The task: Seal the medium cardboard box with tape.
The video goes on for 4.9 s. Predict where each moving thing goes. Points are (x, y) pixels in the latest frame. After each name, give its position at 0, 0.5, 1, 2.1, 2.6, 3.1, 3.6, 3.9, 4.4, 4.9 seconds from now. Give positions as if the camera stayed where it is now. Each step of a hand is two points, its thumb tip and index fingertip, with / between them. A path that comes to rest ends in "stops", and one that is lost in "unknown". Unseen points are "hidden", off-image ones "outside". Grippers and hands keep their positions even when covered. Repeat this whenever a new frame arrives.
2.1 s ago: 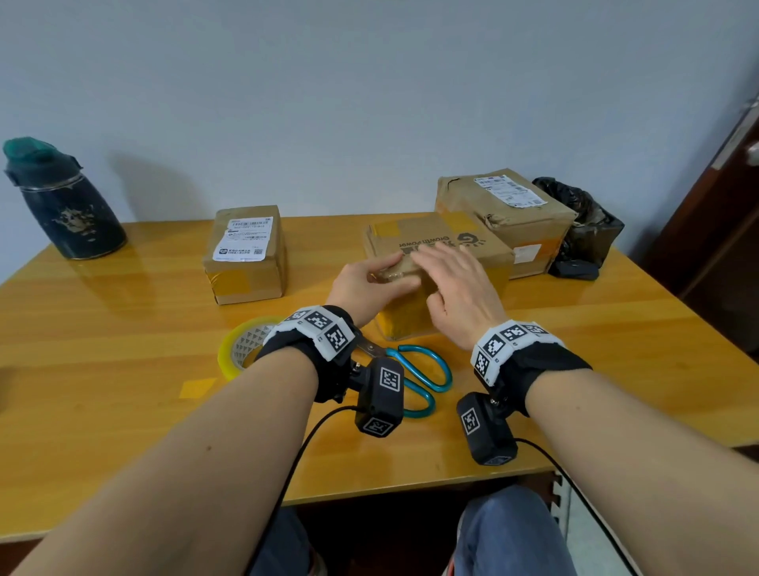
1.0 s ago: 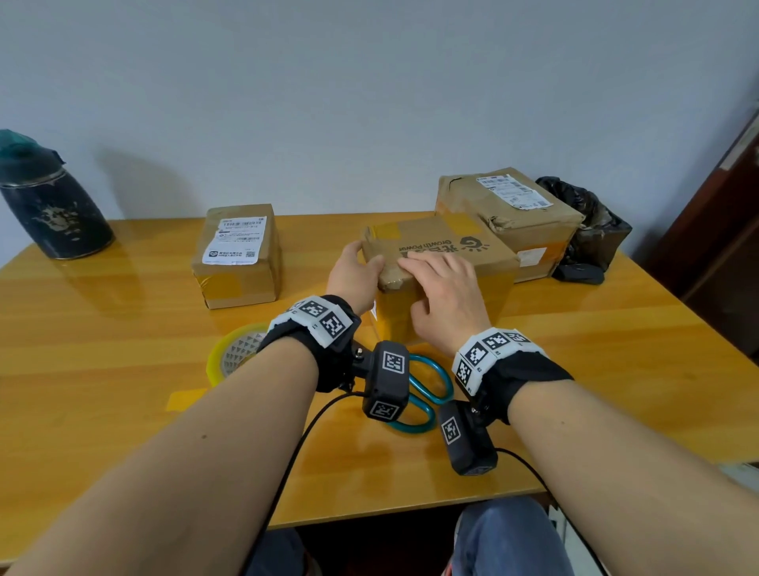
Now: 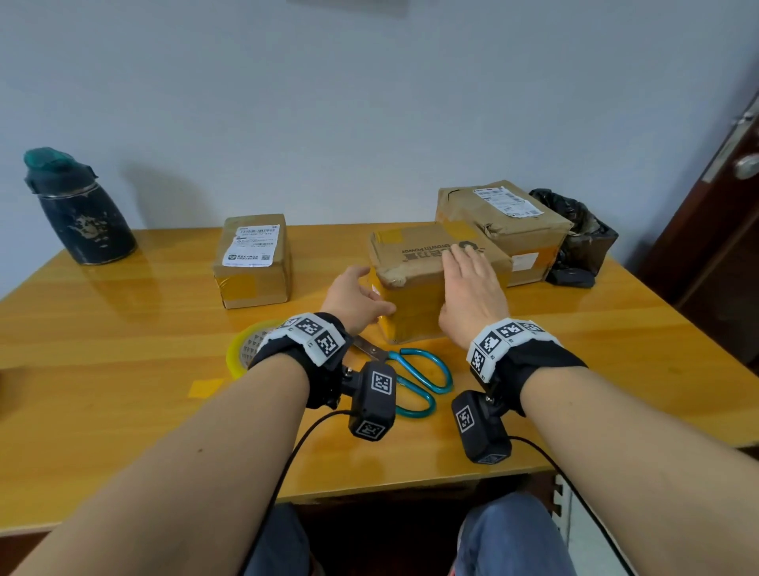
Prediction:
yellow tape roll: (256, 349) (291, 364) (301, 336) (354, 328) (360, 335) (358, 344) (364, 341) (362, 342) (349, 342) (354, 347)
left hand: (394, 304)/(365, 265) (316, 341)/(298, 326) (313, 340)/(299, 308) (357, 316)/(355, 325) (362, 343)/(368, 331) (360, 343)/(365, 350) (357, 339)/(366, 346) (356, 338)/(360, 347) (348, 335)/(344, 348) (351, 334)/(349, 348)
right hand: (446, 298)/(445, 241) (341, 313)/(372, 328) (338, 325)/(346, 317) (355, 304)/(357, 302) (362, 318)/(362, 306) (358, 340)/(354, 311) (362, 347)/(361, 340) (366, 358)/(359, 342) (358, 359)/(347, 345) (357, 357)/(349, 350)

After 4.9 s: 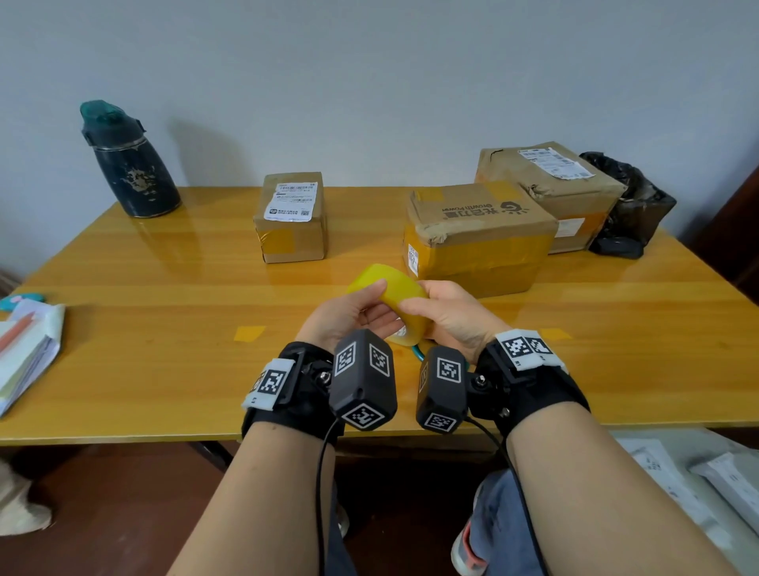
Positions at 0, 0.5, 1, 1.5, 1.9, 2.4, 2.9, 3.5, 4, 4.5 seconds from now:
yellow tape roll: (391, 300) (392, 303) (391, 305) (392, 305) (393, 306) (394, 307) (391, 307) (392, 307) (393, 306) (433, 291)
left hand: (390, 287)/(387, 301) (392, 289)/(390, 304) (393, 292)/(395, 304) (392, 291)/(395, 304) (393, 292)/(394, 303) (394, 291)/(391, 306) (389, 292)/(386, 304) (389, 292)/(390, 304) (392, 289)/(392, 301) (452, 316)/(430, 287)
right hand: (395, 309)/(387, 302) (391, 305)/(388, 303) (397, 313)/(389, 307) (402, 309)/(389, 306) (409, 309)/(389, 302) (414, 296)/(393, 301) (415, 298)/(391, 298) (407, 300)/(387, 302) (416, 294)/(392, 300) (433, 271)/(428, 262)

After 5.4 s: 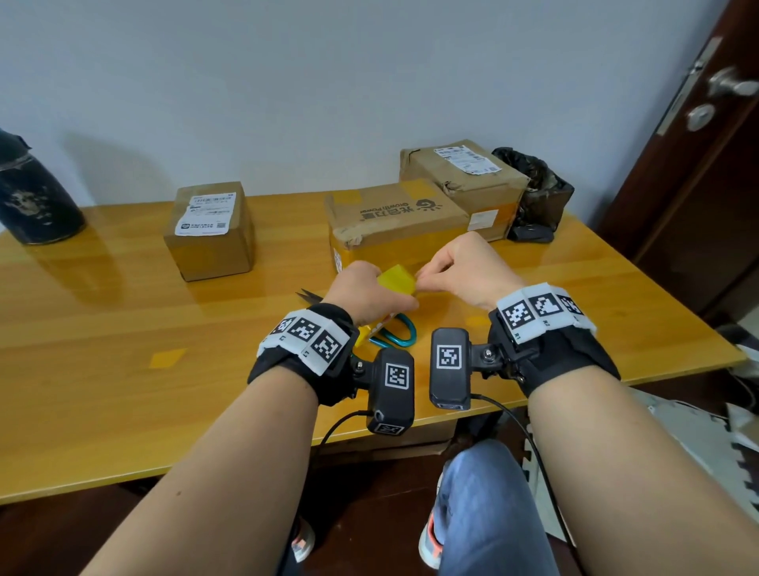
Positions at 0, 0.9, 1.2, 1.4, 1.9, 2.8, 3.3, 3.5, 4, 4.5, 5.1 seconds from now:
yellow tape roll: (387, 302) (376, 302) (375, 301) (374, 301) (370, 299) (364, 306) (361, 308) (348, 302) (350, 310) (343, 310) (348, 295)
left hand: (415, 299)/(370, 265) (417, 295)/(376, 282) (415, 298)/(384, 292) (406, 297)/(383, 295) (401, 299)/(384, 294) (386, 319)/(381, 297) (375, 308)/(363, 288) (360, 283)/(357, 249) (395, 282)/(374, 262) (356, 252)/(351, 258) (353, 234)/(352, 240)
right hand: (415, 282)/(416, 284) (400, 269)/(397, 269) (399, 270)/(401, 275) (397, 260)/(400, 269) (403, 243)/(387, 266) (393, 260)/(394, 271) (403, 260)/(401, 264) (397, 258)/(395, 262) (381, 251)/(375, 258) (379, 249)/(377, 256) (342, 281)/(337, 294)

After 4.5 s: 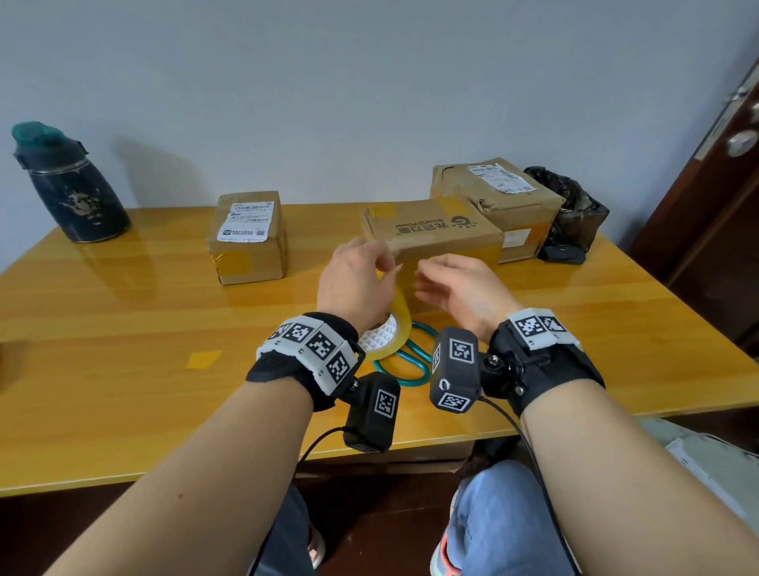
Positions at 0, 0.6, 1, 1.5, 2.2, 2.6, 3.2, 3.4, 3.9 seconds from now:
yellow tape roll: (379, 323) (387, 308) (391, 316) (385, 323) (356, 297) (324, 273) (311, 269) (306, 274) (303, 281)
left hand: (394, 267)/(390, 272) (395, 250)/(394, 255) (400, 253)/(401, 258) (398, 240)/(401, 245) (363, 218)/(364, 222) (311, 178)/(329, 210) (298, 182)/(310, 203) (300, 181)/(311, 204) (293, 190)/(303, 213)
right hand: (417, 264)/(415, 271) (383, 295)/(373, 307) (385, 292)/(376, 309) (387, 297)/(376, 312) (355, 264)/(344, 284) (323, 261)/(314, 262) (304, 243)/(301, 262) (301, 250)/(294, 274) (310, 254)/(298, 268)

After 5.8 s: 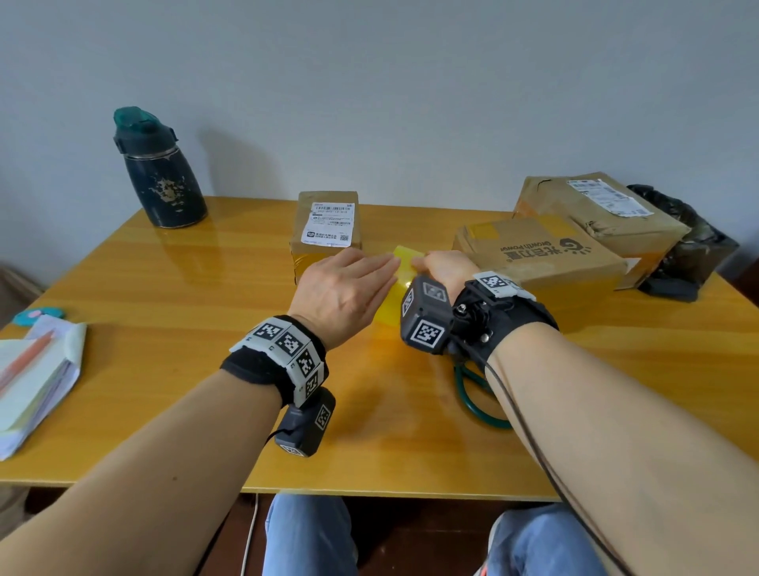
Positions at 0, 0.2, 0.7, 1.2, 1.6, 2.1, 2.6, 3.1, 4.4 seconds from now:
yellow tape roll: (398, 285) (393, 289) (399, 293) (399, 290) (405, 290) (401, 295) (398, 298) (403, 302) (400, 308)
left hand: (392, 274)/(395, 265) (364, 251)/(357, 279) (412, 274)/(407, 296) (413, 286)/(414, 292) (417, 299)/(417, 298) (415, 310)/(424, 299) (401, 327)/(403, 312) (415, 304)/(412, 307) (397, 295)/(391, 295)
right hand: (417, 267)/(415, 265) (409, 271)/(423, 258) (395, 271)/(412, 258) (400, 272)/(402, 255) (416, 261)/(386, 270) (408, 256)/(387, 274) (421, 257)/(415, 258) (424, 256)/(420, 255) (418, 301)/(410, 307)

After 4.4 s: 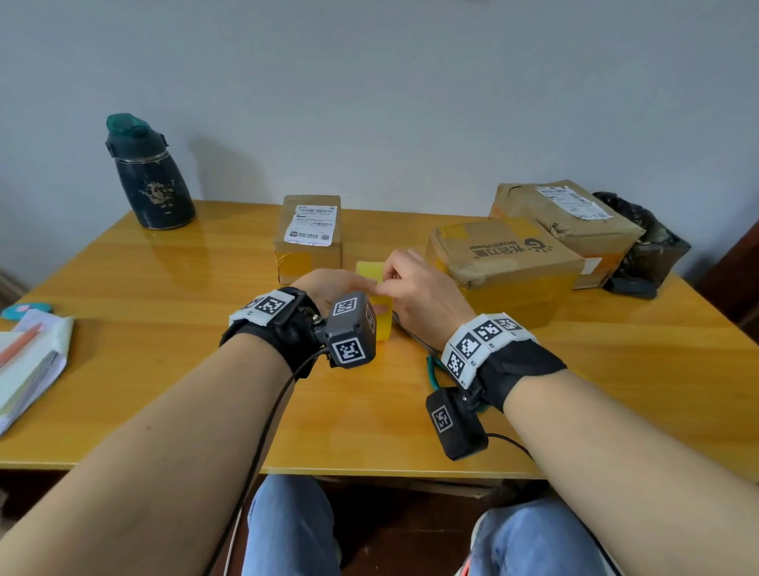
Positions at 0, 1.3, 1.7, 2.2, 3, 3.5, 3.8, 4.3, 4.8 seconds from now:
yellow tape roll: (375, 300) (380, 306) (379, 307) (353, 303) (342, 303) (350, 313) (355, 310) (369, 312) (369, 304)
teal-handled scissors: (435, 357) (435, 357) (447, 363) (438, 326) (422, 328) (414, 320) (431, 319) (445, 318) (452, 319)
left hand: (372, 288)/(368, 290) (388, 282)/(384, 298) (392, 291)/(385, 302) (360, 267)/(365, 290) (344, 254)/(341, 264) (366, 289)/(360, 291) (366, 294)/(367, 296) (376, 302)/(364, 294) (371, 298)/(381, 293)
right hand: (391, 294)/(383, 300) (439, 333)/(442, 331) (452, 376)/(461, 372) (393, 311)/(425, 333) (377, 339)/(427, 310) (381, 327)/(430, 293) (391, 326)/(445, 291) (399, 322)/(455, 289) (403, 317)/(458, 291)

